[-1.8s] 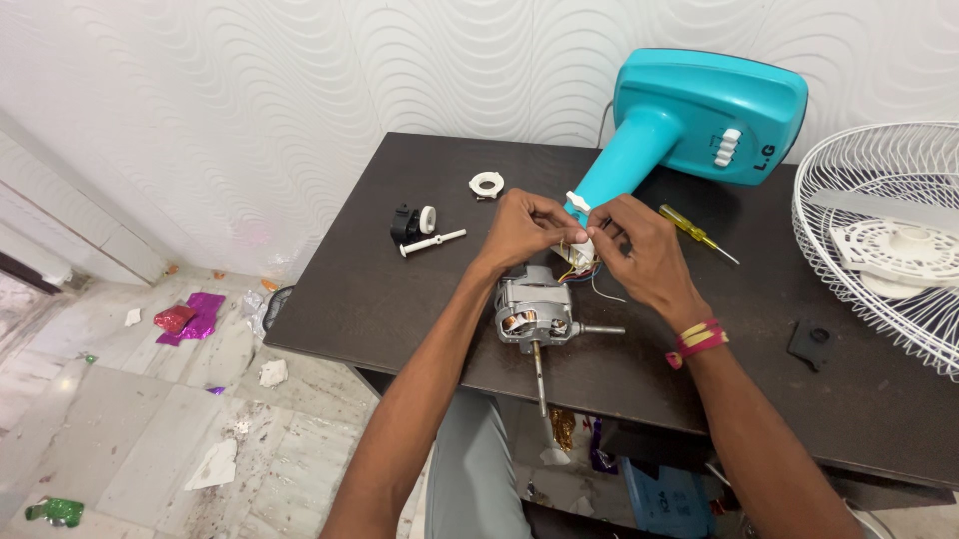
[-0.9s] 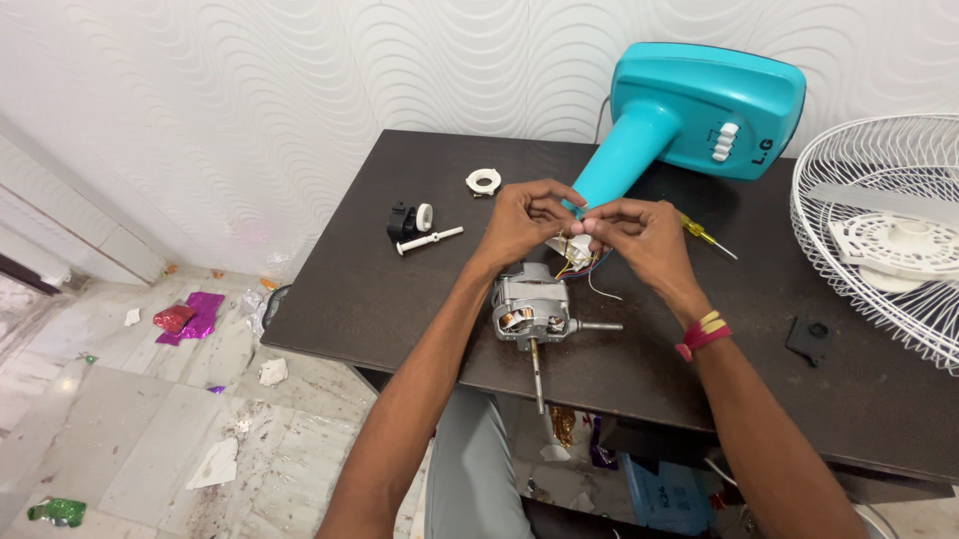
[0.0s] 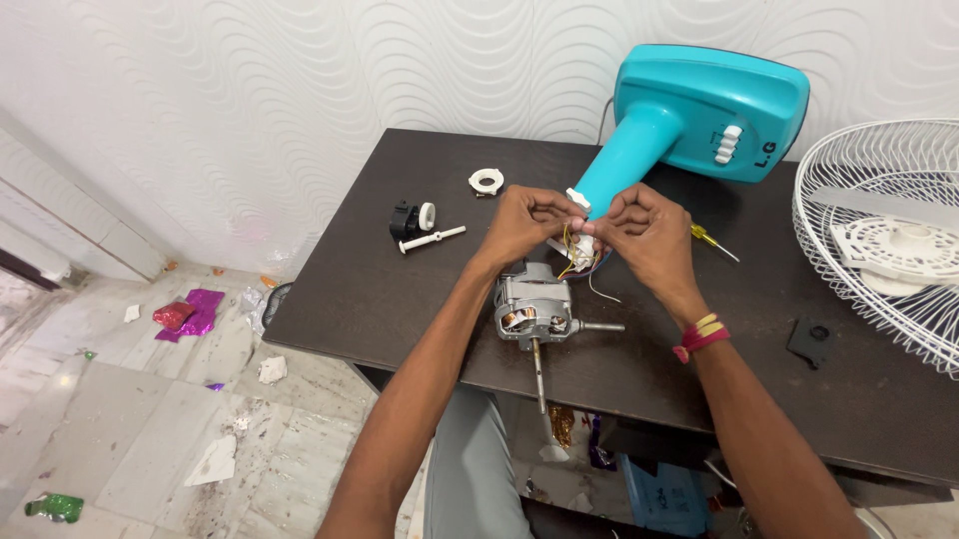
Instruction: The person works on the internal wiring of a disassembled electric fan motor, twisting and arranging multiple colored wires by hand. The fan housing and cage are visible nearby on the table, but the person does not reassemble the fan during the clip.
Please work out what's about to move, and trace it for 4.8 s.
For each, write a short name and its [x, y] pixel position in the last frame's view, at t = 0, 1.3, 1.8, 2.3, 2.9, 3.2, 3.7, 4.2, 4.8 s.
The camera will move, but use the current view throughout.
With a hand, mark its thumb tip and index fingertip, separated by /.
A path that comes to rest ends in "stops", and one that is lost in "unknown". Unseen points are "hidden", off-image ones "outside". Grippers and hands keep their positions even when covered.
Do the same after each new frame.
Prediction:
left hand: [579, 220]/[582, 213] [583, 232]/[584, 223] [580, 228]/[582, 225] [574, 218]/[576, 220] [576, 233]/[584, 233] [578, 232]/[584, 233] [582, 229]/[588, 233] [576, 230]/[576, 228] [577, 232]/[578, 236]
right hand: [588, 222]/[610, 218] [594, 224]/[596, 215] [592, 218]/[588, 214] [591, 219]/[590, 212] [586, 227]/[582, 218] [589, 224]/[584, 219] [594, 223]/[596, 216] [589, 228]/[590, 218] [591, 230]/[588, 219]

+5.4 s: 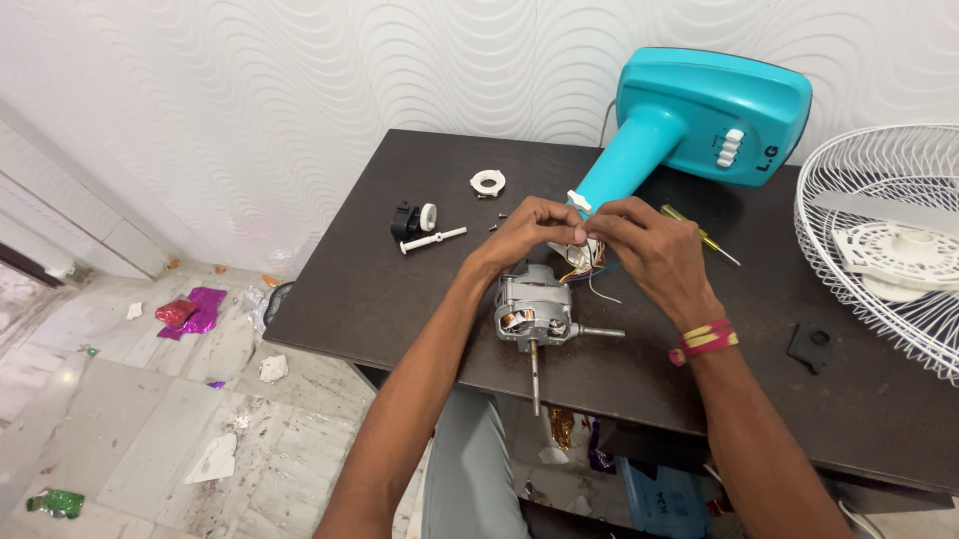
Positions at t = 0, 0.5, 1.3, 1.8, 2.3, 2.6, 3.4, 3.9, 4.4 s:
left hand: [581, 239]/[584, 241] [583, 236]/[585, 234] [587, 240]/[588, 233] [588, 232]/[584, 229] [587, 229]/[585, 222] [591, 231]/[583, 225] [589, 232]/[591, 219] [589, 226]/[586, 219] [582, 222]/[586, 195]
right hand: [593, 233]/[593, 225] [595, 229]/[598, 222] [605, 219]/[598, 240] [598, 229]/[598, 220] [592, 229]/[595, 220] [594, 226]/[598, 223] [598, 224]/[599, 235] [594, 223]/[597, 237] [593, 238]/[592, 245]

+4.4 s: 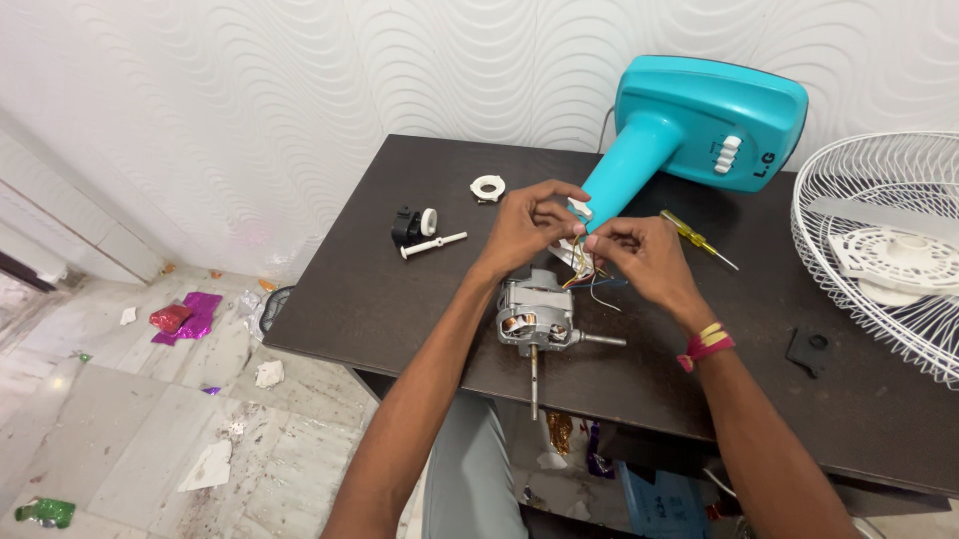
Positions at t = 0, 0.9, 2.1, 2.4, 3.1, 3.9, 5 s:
left hand: [581, 226]/[584, 200] [581, 230]/[585, 216] [578, 230]/[582, 223] [577, 231]/[581, 229] [577, 230]/[576, 225] [575, 215]/[580, 216] [539, 183]/[549, 197]
right hand: [592, 243]/[590, 249] [593, 245]/[588, 248] [594, 241]/[591, 244] [594, 241]/[591, 244] [595, 236]/[595, 235] [605, 216]/[595, 218] [618, 314]/[639, 303]

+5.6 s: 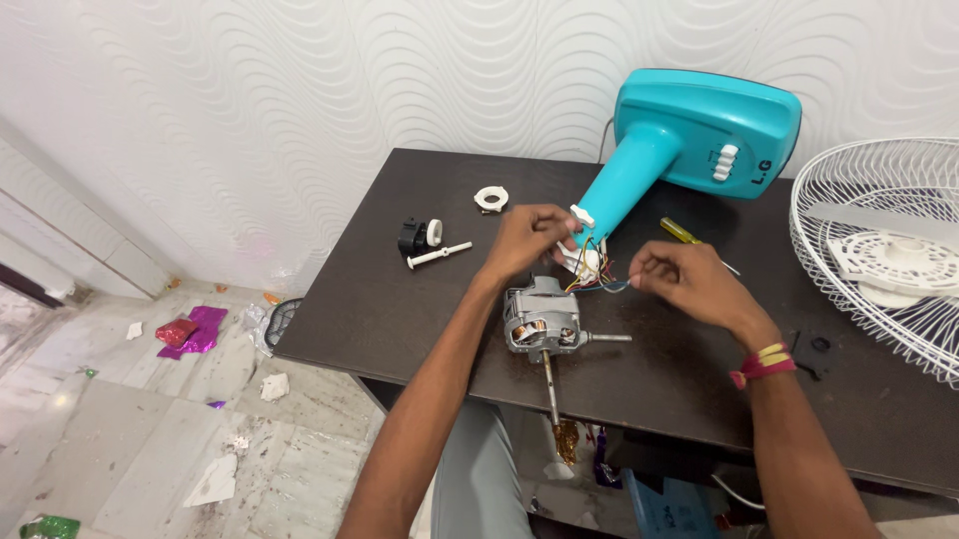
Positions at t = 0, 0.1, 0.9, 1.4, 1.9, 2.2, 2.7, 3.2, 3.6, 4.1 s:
left hand: [568, 223]/[577, 226] [572, 238]/[578, 236] [595, 254]/[597, 246] [594, 249]/[597, 240] [591, 253]/[598, 238] [593, 252]/[598, 238] [594, 252]/[597, 240] [593, 255]/[591, 246] stops
right hand: [637, 283]/[638, 279] [640, 268]/[640, 263] [617, 249]/[631, 240] [610, 250]/[625, 241] [608, 250]/[617, 246] [611, 249]/[617, 242] [611, 249]/[619, 244] [611, 254]/[617, 248] [613, 255]/[619, 246] [607, 261]/[622, 246]

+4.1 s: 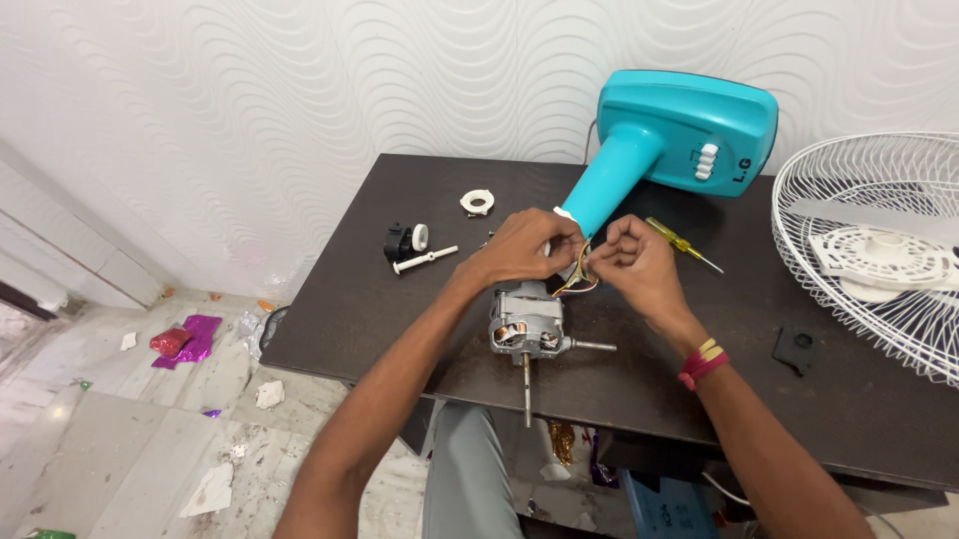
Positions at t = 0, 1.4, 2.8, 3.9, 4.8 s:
left hand: [570, 252]/[576, 250] [579, 255]/[581, 247] [519, 229]/[529, 236] [577, 261]/[586, 260] [570, 264]/[584, 260]
right hand: [590, 257]/[604, 242] [597, 259]/[627, 252] [599, 265]/[599, 265] [603, 263]/[602, 258] [605, 264]/[611, 262]

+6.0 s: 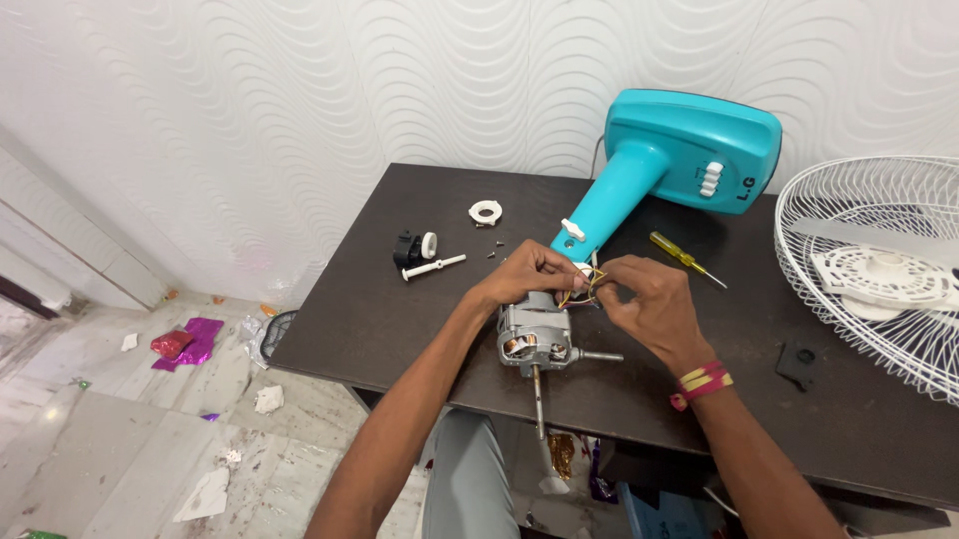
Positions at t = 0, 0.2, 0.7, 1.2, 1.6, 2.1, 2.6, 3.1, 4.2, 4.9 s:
right hand: [606, 281]/[604, 277] [610, 277]/[606, 266] [608, 281]/[606, 272] [601, 284]/[602, 278] [602, 282]/[602, 274] [604, 283]/[603, 280] [616, 273]/[606, 261] [602, 301]/[607, 279] [602, 278]/[602, 268] [601, 275]/[601, 260]

